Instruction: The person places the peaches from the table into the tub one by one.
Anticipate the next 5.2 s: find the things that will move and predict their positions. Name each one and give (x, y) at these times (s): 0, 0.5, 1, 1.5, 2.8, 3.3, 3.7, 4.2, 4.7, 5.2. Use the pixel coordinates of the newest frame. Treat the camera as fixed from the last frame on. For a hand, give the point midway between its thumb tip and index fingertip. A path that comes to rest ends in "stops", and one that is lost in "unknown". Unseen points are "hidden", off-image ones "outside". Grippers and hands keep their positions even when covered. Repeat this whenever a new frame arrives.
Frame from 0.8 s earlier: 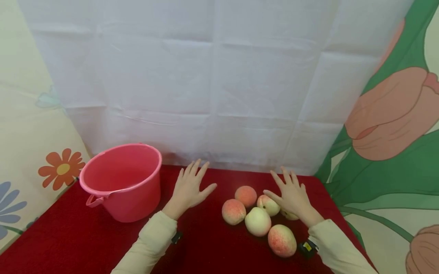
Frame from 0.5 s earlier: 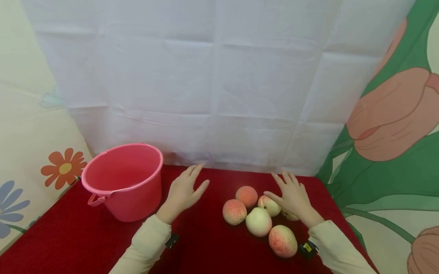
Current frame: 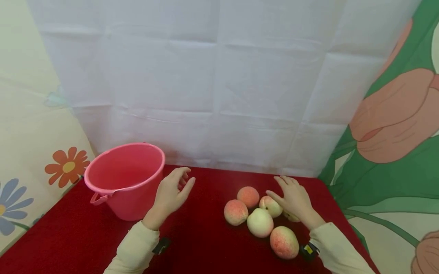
left hand: (193, 178) (168, 177) (135, 185) (101, 188) (102, 186) (103, 187) (102, 190) (109, 196) (127, 185) (129, 185)
right hand: (275, 186) (276, 186) (275, 187) (274, 186) (264, 201) (254, 218) (254, 223) stops

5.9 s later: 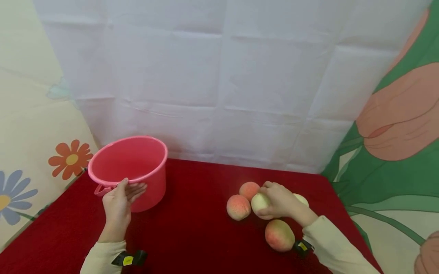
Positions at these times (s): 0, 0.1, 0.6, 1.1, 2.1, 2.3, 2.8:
pale yellow-green peach: (263, 205) (264, 204) (264, 196) (265, 193) (260, 177) (258, 174) hidden
left hand: (131, 178) (130, 178) (120, 179) (124, 182) stops
right hand: (261, 207) (261, 205) (262, 198) (263, 195) (257, 177) (255, 174) unknown

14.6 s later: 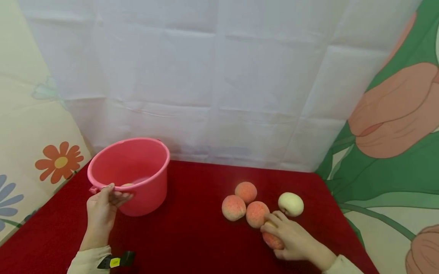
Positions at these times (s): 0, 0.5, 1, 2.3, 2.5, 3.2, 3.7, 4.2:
large red and yellow peach: (276, 235) (277, 232) (278, 228) (266, 215) (265, 213) (255, 203) (250, 198) (245, 194)
right hand: (271, 244) (272, 240) (273, 236) (260, 222) (259, 221) (248, 211) (245, 206) (240, 201)

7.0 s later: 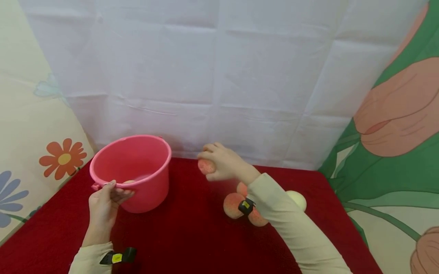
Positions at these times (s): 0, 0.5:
large red and yellow peach: (209, 163) (205, 153)
right hand: (203, 168) (199, 157)

